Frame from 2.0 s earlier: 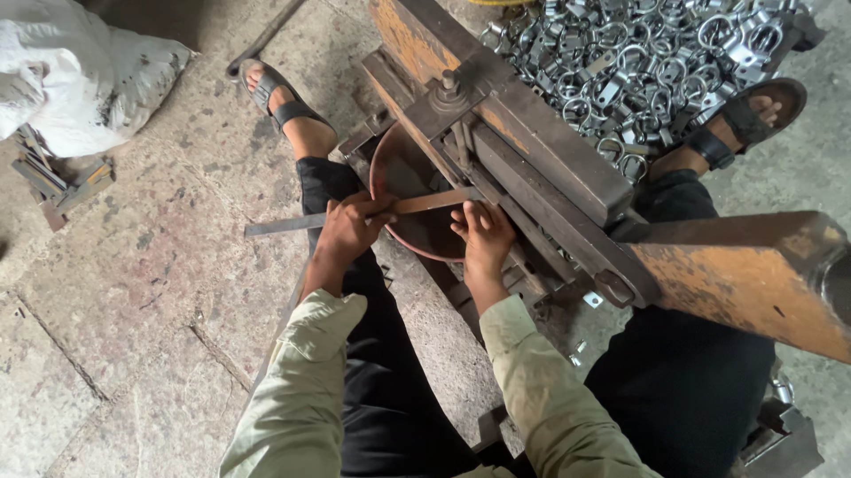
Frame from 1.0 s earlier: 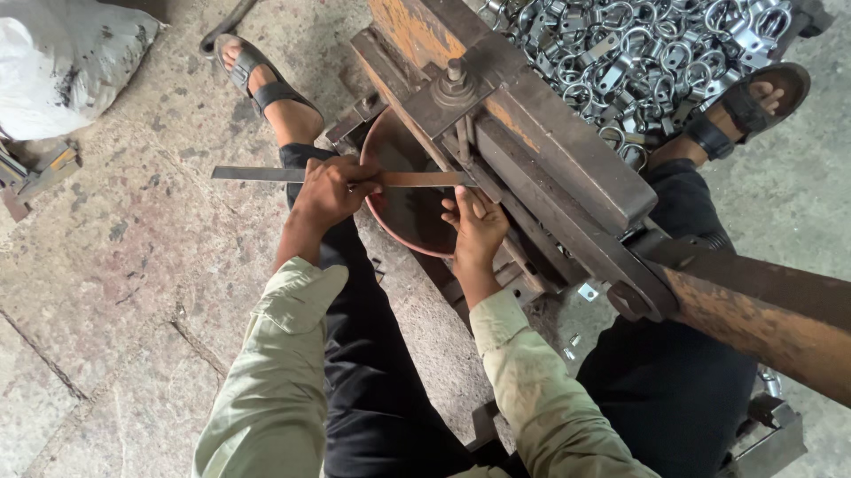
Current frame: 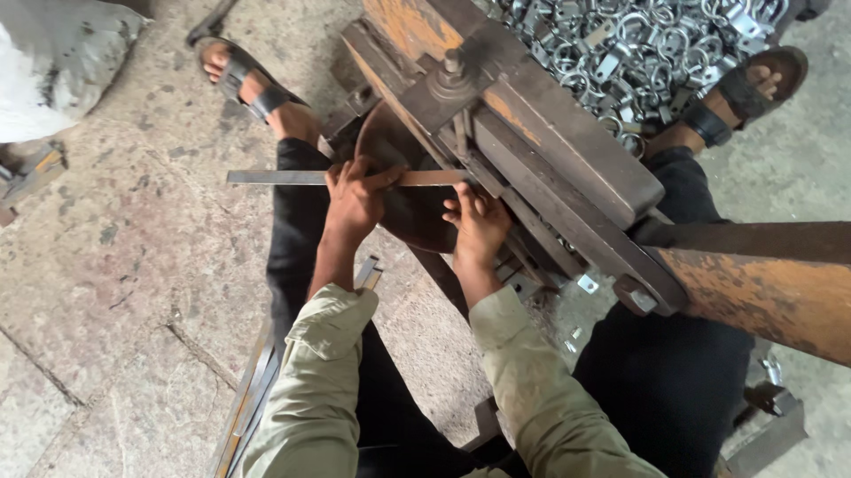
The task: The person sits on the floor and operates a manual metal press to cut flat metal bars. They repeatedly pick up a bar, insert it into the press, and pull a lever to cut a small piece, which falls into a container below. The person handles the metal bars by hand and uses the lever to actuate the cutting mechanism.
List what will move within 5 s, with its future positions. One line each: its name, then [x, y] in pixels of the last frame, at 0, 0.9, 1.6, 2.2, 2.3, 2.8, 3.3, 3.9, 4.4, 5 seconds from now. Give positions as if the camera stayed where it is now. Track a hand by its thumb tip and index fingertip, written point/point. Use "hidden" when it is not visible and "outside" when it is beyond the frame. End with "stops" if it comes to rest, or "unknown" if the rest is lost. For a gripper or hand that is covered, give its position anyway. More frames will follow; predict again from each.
flat metal bar: [348, 178] [347, 173] [335, 179] [376, 242] [379, 260] [394, 278] [396, 278] [393, 271] [382, 263] [380, 266]
left hand: [376, 185]/[401, 168] [383, 181]/[401, 165] [388, 188]/[394, 169] [397, 250]/[392, 221] [395, 269]/[387, 242] [402, 292]/[394, 263] [410, 286]/[401, 256] [403, 279]/[396, 252] [394, 270]/[387, 247] [392, 269]/[385, 249]
right hand: [459, 184]/[466, 182] [459, 184]/[462, 183] [456, 186]/[454, 182] [447, 207]/[442, 203] [451, 207]/[446, 207] [480, 202]/[474, 197] [479, 202]/[472, 197] [476, 200]/[471, 190] [472, 198]/[469, 189] [472, 197]/[466, 195]

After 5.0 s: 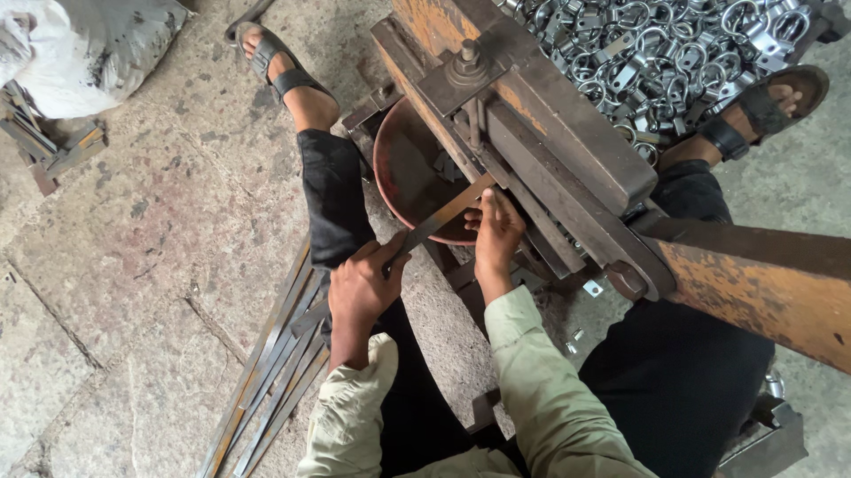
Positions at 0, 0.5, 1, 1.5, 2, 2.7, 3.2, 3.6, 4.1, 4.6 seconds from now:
flat metal bar: [395, 252] [415, 259] [413, 217] [399, 175] [388, 160] [380, 149] [381, 149] [390, 167] [419, 226] [429, 232]
left hand: [406, 255]/[401, 236] [421, 274]/[415, 241] [405, 238]/[400, 209] [413, 187]/[412, 166] [413, 172]/[413, 150] [409, 164]/[408, 145] [408, 162]/[407, 144] [408, 178]/[410, 157] [402, 257]/[400, 229] [413, 270]/[410, 243]
right hand: [488, 193]/[482, 191] [478, 195]/[476, 196] [486, 199]/[486, 197] [475, 187]/[475, 181] [473, 176]/[476, 173] [472, 173]/[471, 170] [472, 171]/[471, 167] [474, 169]/[473, 165] [485, 186]/[484, 186] [486, 196]/[483, 190]

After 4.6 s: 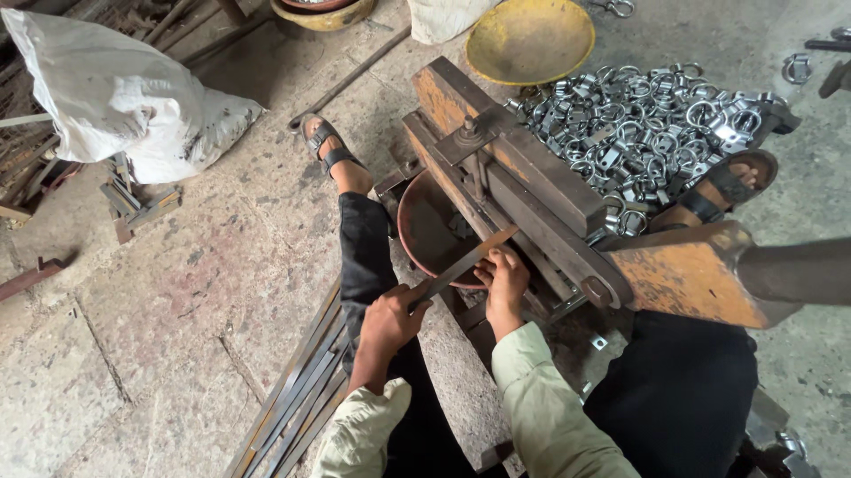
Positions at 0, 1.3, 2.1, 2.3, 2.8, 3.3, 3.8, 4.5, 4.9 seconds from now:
flat metal bar: [445, 278] [439, 272] [441, 270] [434, 283] [456, 282] [459, 257] [439, 225] [427, 206] [425, 199]
left hand: [430, 305]/[429, 282] [451, 276]/[453, 249] [451, 282]/[443, 260] [440, 292]/[434, 269] [433, 297]/[424, 267] [454, 262]/[454, 258] [457, 227]/[441, 217] [450, 209]/[437, 201] [454, 207]/[436, 196]
right hand: [495, 252]/[492, 248] [493, 238]/[492, 235] [494, 296]/[487, 291] [503, 286]/[494, 282] [497, 262]/[488, 267] [494, 259]/[486, 260] [484, 239]/[484, 229] [475, 234]/[478, 216] [475, 236]/[478, 216]

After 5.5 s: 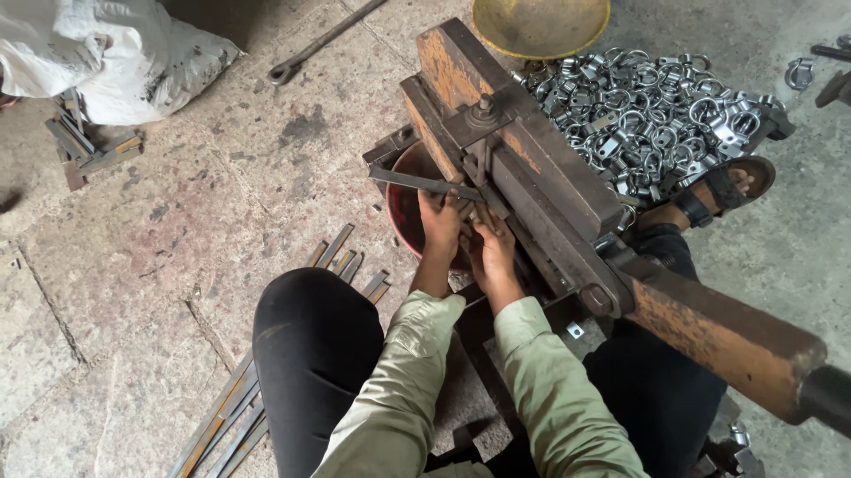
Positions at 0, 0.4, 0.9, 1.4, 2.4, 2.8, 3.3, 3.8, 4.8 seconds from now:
flat metal bar: [427, 183] [438, 213] [447, 246] [462, 239] [457, 238] [458, 236] [460, 237] [472, 219] [456, 195]
left hand: [453, 190]/[435, 178] [405, 208]/[403, 205] [443, 270]/[438, 241] [472, 251]/[468, 220] [468, 241]/[455, 228] [469, 240]/[453, 225] [470, 244]/[454, 226] [427, 216]/[424, 215] [449, 188]/[446, 190]
right hand: [477, 220]/[479, 203] [488, 214]/[490, 215] [500, 217]/[497, 224] [488, 227]/[491, 221] [490, 225]/[485, 222] [490, 223]/[480, 223] [483, 223]/[479, 222] [487, 225]/[484, 225] [482, 230]/[488, 210]

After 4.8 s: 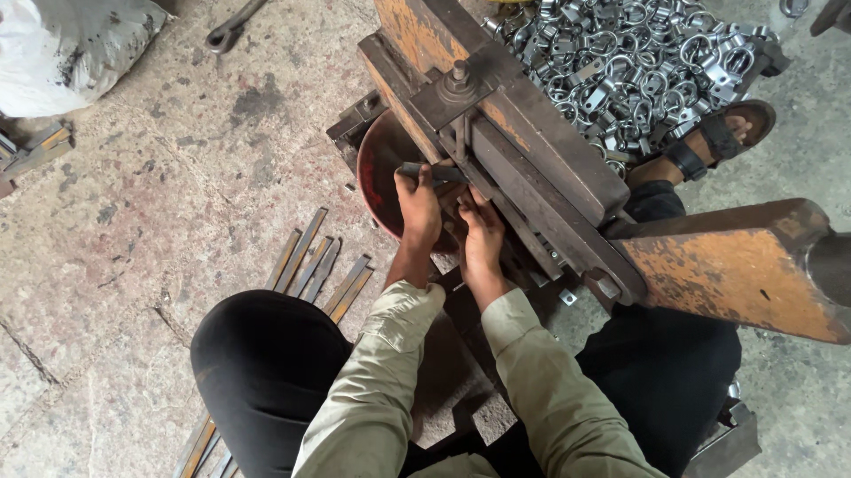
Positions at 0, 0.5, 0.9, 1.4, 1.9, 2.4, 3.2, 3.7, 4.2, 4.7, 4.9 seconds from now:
flat metal bar: [433, 173] [430, 169] [429, 171] [432, 169] [431, 171] [451, 210] [468, 209] [461, 206] stops
left hand: [425, 165]/[421, 167] [424, 164]/[415, 161] [424, 162]/[417, 164] [420, 166]/[415, 163] [419, 167]/[413, 162] [432, 216]/[437, 211] [454, 217]/[460, 206] [460, 209]/[468, 200] [457, 204]/[468, 195] stops
right hand: [464, 209]/[469, 186] [462, 209]/[467, 185] [462, 207]/[466, 183] [460, 201]/[463, 185] [460, 196]/[465, 176] [469, 199]/[467, 198] [482, 213]/[479, 204] [477, 211]/[487, 193] [479, 208]/[485, 195] [480, 210]/[477, 197] [482, 211]/[477, 198]

